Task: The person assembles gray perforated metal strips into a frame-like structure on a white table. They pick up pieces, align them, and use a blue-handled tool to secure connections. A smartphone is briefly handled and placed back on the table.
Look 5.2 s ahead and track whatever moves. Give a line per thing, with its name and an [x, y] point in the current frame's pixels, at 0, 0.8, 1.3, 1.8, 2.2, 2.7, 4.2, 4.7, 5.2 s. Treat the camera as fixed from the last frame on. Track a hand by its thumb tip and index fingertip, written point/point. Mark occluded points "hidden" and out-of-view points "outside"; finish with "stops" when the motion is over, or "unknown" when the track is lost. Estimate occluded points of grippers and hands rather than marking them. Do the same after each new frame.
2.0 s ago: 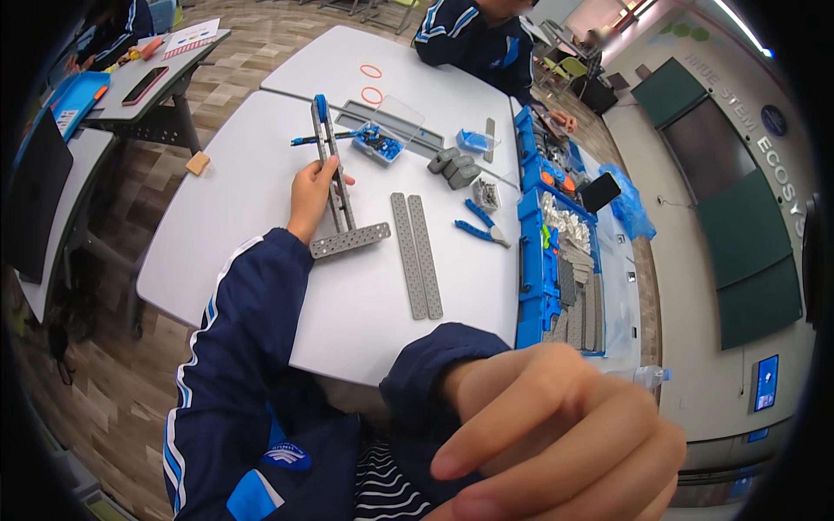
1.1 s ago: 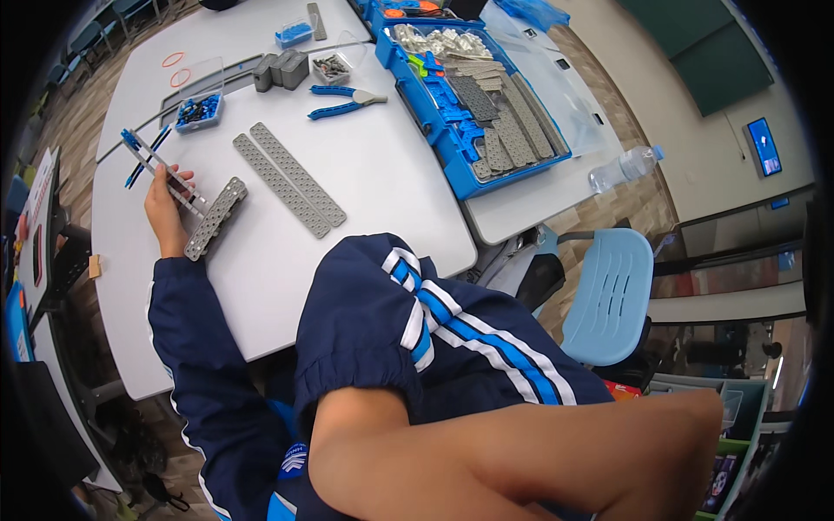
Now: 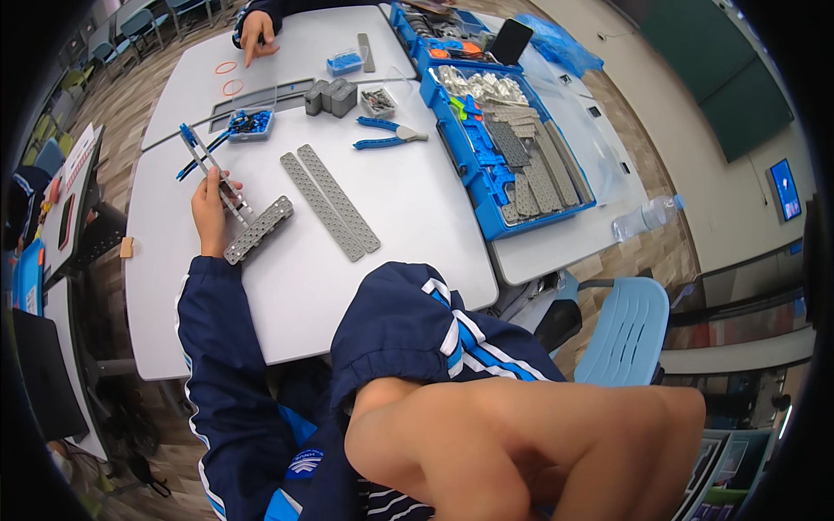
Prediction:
gray T-shaped frame assembly with blue parts: [227, 193] [231, 191] [233, 186] [235, 188] [235, 184] [236, 180] [243, 185] stops
long gray perforated strip: [339, 198] [339, 198] [339, 198] [339, 198] [339, 198] [339, 198] [339, 198] [299, 173] [296, 171]
left hand: [213, 168]/[230, 175] [222, 168]/[235, 171] [218, 171]/[233, 164] [215, 175]/[234, 161] [214, 175]/[234, 159] [218, 171]/[233, 155] [224, 170]/[247, 156] stops
right hand: outside outside [214, 173]/[237, 158] [220, 180]/[239, 167] [220, 177]/[235, 167] [226, 180]/[227, 159] [294, 167]/[319, 141] [302, 182]/[311, 152] [296, 185]/[304, 143]

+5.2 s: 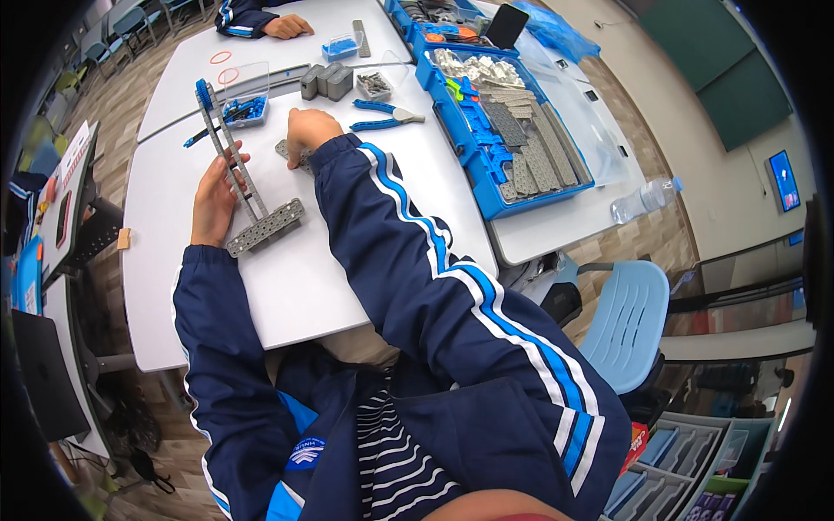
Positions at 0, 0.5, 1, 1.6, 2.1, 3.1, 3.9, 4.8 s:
gray T-shaped frame assembly with blue parts: [235, 173] [235, 168] [240, 171] [241, 171] [242, 169] [243, 182] [233, 214] [229, 202]
long gray perforated strip: [292, 154] [290, 153] [273, 164] [274, 166] [270, 162] [314, 115] [307, 131] [326, 131]
left hand: [220, 159]/[240, 146] [222, 160]/[240, 147] [226, 157]/[246, 143] [226, 156]/[247, 141] [228, 156]/[249, 144] [225, 166]/[243, 161] [208, 209]/[217, 216] [209, 198]/[218, 220]
right hand: [292, 169]/[300, 128] [301, 168]/[301, 135] [307, 158]/[304, 122] [310, 152]/[304, 122] [303, 154]/[301, 123] [275, 153]/[273, 139] [249, 141]/[254, 128] [276, 158]/[282, 132]

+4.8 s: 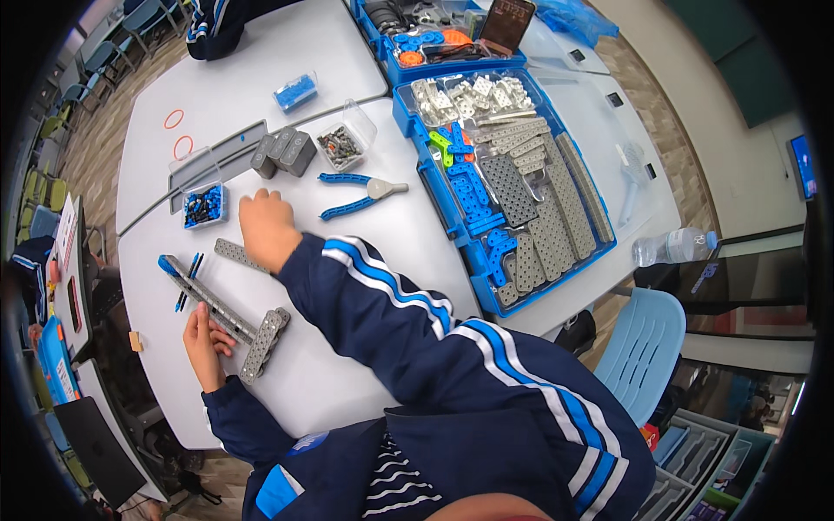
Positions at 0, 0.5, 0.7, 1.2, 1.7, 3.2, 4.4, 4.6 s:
long gray perforated strip: [285, 252] [303, 258] [299, 261] [235, 259] [299, 227] [235, 250] [283, 268] [271, 279]
left hand: [199, 304]/[214, 320] [199, 306]/[214, 323] [200, 306]/[214, 323] [203, 306]/[216, 321] [199, 307]/[193, 300] [319, 294]/[299, 278] [280, 284]/[320, 273] [250, 292]/[319, 285]
right hand: [254, 243]/[253, 212] [263, 261]/[261, 240] [259, 260]/[258, 238] [263, 261]/[250, 236] [273, 219]/[259, 196] [261, 258]/[258, 252] [237, 245]/[244, 238] [227, 242]/[236, 242]

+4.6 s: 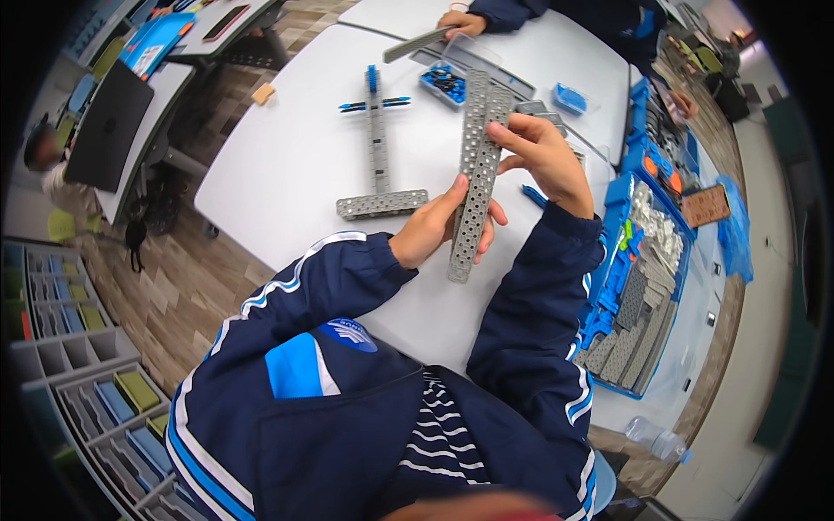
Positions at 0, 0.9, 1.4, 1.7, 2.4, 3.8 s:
long gray perforated strip: [468, 150] [490, 165] [489, 158] [488, 159] [493, 153] [443, 156]
long gray perforated strip: [480, 182] [494, 163] [491, 159] [490, 160] [495, 153] [446, 153]
left hand: [461, 172]/[501, 224] [470, 180]/[516, 212] [482, 190]/[506, 209] [483, 191]/[500, 207] [486, 207]/[496, 212] [376, 137]/[366, 138]
right hand: [489, 128]/[478, 133] [515, 99]/[497, 117] [496, 113]/[485, 121] [490, 119]/[484, 123] [495, 113]/[489, 123] [454, 112]/[432, 120]

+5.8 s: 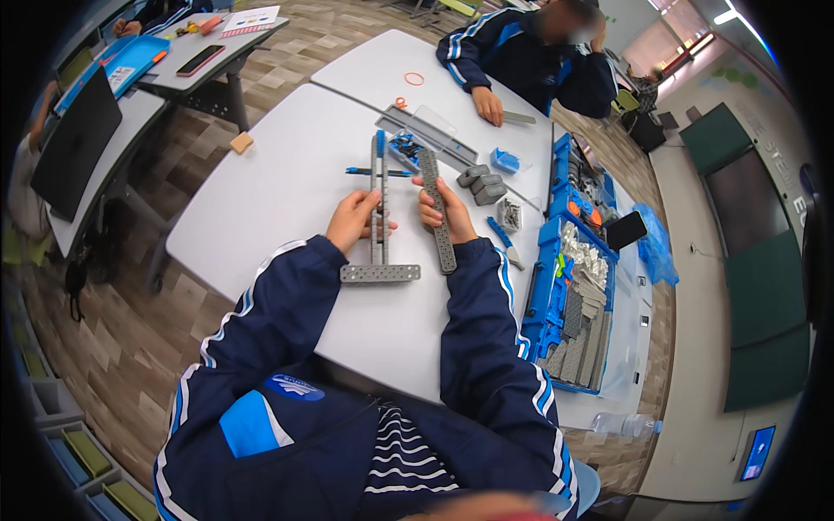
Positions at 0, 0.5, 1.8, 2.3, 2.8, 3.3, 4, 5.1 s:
long gray perforated strip: [434, 212] [438, 233] [431, 233] hidden hidden hidden hidden [424, 236]
long gray perforated strip: [438, 212] [443, 231] [437, 232] [439, 229] hidden hidden [436, 186] [433, 236]
square tan cracker: [241, 142] [241, 142] [240, 124] [243, 397] [268, 505] [283, 501] [219, 436] [242, 141]
left hand: [376, 191]/[381, 204] [397, 196]/[377, 210] [240, 133]/[231, 129] [197, 407]/[252, 324] [239, 479]/[278, 409] [261, 474]/[297, 404] [200, 419]/[237, 328] [248, 150]/[230, 141]
right hand: [442, 178]/[417, 180] [437, 199]/[436, 208] [429, 201]/[430, 205] [430, 205]/[431, 206] [431, 203]/[432, 205] [431, 203]/[432, 203] [431, 203]/[434, 204] [423, 208]/[432, 203]

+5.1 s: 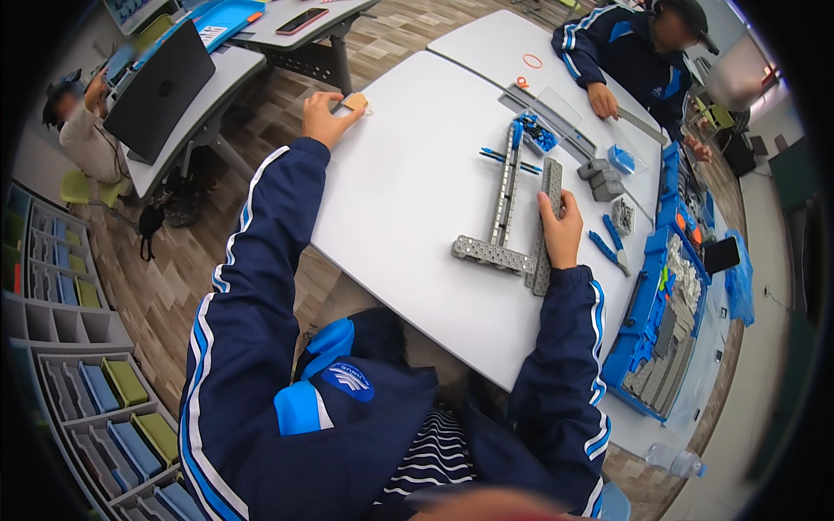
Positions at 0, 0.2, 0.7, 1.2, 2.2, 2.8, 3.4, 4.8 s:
left hand: [359, 112]/[339, 100] [360, 144]/[356, 116] [323, 142]/[318, 122] [296, 254]/[294, 253] [354, 205]/[352, 183] [468, 276]/[477, 230] [464, 268]/[467, 246] [463, 266]/[467, 242]
right hand: [542, 196]/[550, 194] [538, 202]/[556, 192] [538, 204]/[556, 193] [540, 206]/[553, 198] [713, 283]/[715, 285] [708, 269]/[711, 278] [705, 267]/[710, 277] [700, 261]/[712, 273]

